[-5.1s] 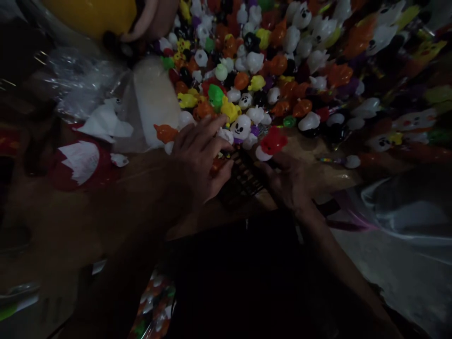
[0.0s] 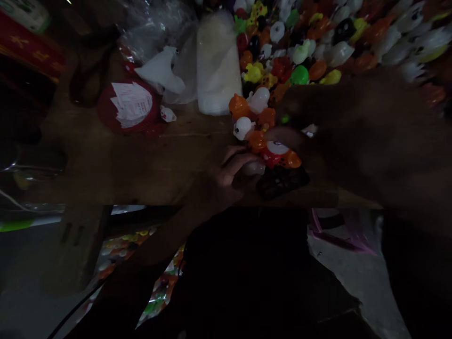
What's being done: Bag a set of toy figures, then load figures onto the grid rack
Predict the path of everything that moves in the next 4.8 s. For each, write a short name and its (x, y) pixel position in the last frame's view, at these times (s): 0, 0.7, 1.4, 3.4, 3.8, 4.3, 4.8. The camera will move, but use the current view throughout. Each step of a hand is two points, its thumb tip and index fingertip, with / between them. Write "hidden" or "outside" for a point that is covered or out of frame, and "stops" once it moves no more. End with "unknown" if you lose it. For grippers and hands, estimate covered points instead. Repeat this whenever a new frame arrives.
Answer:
purple toy figure: hidden hidden hidden hidden hidden (296, 150) (282, 143)
right hand: (262, 124)/(274, 131) (274, 151)/(275, 144) (277, 169)/(270, 162) (427, 147)/(422, 138) (419, 124)/(407, 128) (299, 149)/(292, 143) (286, 143)/(277, 145)

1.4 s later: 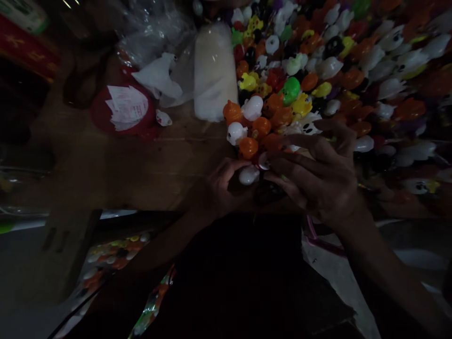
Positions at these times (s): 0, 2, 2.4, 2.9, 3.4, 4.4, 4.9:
purple toy figure: hidden hidden hidden (286, 157) (274, 149) hidden hidden
right hand: (266, 176)/(260, 169) (407, 157)/(403, 148) (399, 135)/(388, 138) (289, 156)/(282, 150) (277, 150)/(269, 151) (277, 167)/(270, 164) (271, 167)/(263, 156)

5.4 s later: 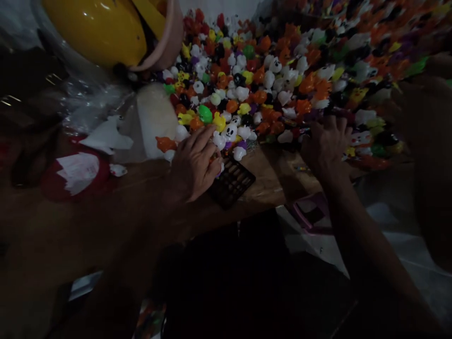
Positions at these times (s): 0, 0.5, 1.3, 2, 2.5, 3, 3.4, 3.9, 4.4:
white skull toy figure: hidden (279, 119) (237, 154) (232, 161) (228, 161) stops
orange toy figure: hidden hidden (281, 169) (281, 169) (264, 161) (242, 152) hidden hidden hidden
left hand: (219, 157)/(221, 157) (221, 162)/(219, 157) (216, 161)/(219, 157) (239, 165)/(229, 153) (229, 163)/(228, 155) (225, 165)/(224, 158) (225, 164)/(226, 155) (227, 162)/(232, 146) (225, 163)/(231, 145)
right hand: (304, 131)/(300, 132) (289, 127)/(286, 126) (227, 165)/(228, 167) (229, 171)/(222, 172) (262, 157)/(264, 160) (250, 146)/(250, 146) (233, 154)/(223, 151) (239, 159)/(230, 156) (275, 131)/(271, 119)

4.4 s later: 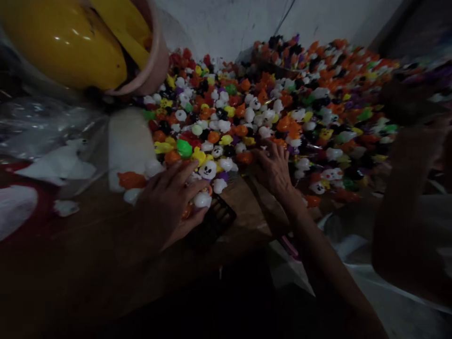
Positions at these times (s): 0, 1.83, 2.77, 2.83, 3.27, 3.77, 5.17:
black grid rack: (213, 221) (213, 221) (213, 221) (213, 221) (213, 221) (192, 230) (193, 241)
white skull toy figure: (203, 200) (203, 200) (203, 200) (203, 200) (203, 200) (188, 208) (193, 215)
orange pumpkin toy figure: (245, 158) (223, 173) (217, 178) (216, 178) (212, 181) (203, 192) (207, 200)
left hand: (199, 201)/(206, 181) (198, 203)/(206, 183) (229, 188)/(228, 175) (228, 186)/(228, 170) (61, 205)/(74, 174) (114, 191)/(134, 167) (138, 236)/(142, 213)
right hand: (253, 163)/(249, 151) (211, 191)/(212, 192) (217, 196)/(210, 197) (217, 196)/(211, 198) (228, 156)/(215, 149) (216, 176)/(206, 153) (216, 216)/(221, 200)

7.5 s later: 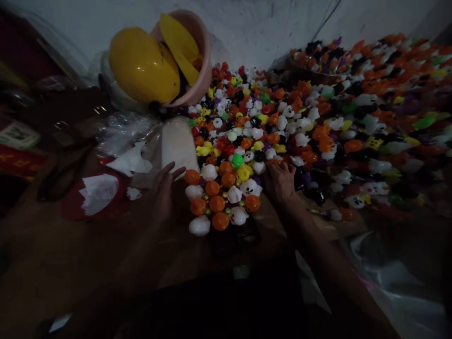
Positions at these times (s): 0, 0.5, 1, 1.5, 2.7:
white ghost toy figure: hidden hidden (279, 156) (263, 234) (243, 259)
left hand: (174, 174)/(176, 165) (207, 157)/(211, 145) (199, 135)/(196, 135) unknown
right hand: (265, 174)/(263, 166) (268, 161)/(267, 158) (275, 174)/(273, 176) (263, 256)/(261, 248) (253, 282)/(251, 278)

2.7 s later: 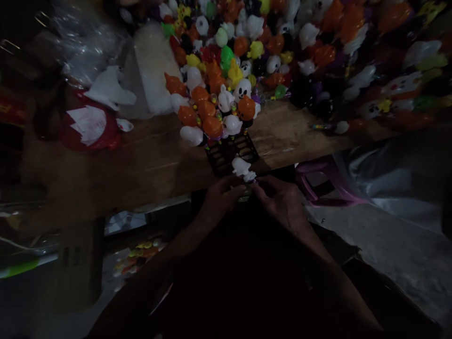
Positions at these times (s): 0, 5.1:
white ghost toy figure: (242, 169) (279, 132)
left hand: (247, 182)/(243, 177) (219, 154)/(217, 149)
right hand: (252, 184)/(250, 184) (250, 144)/(250, 144)

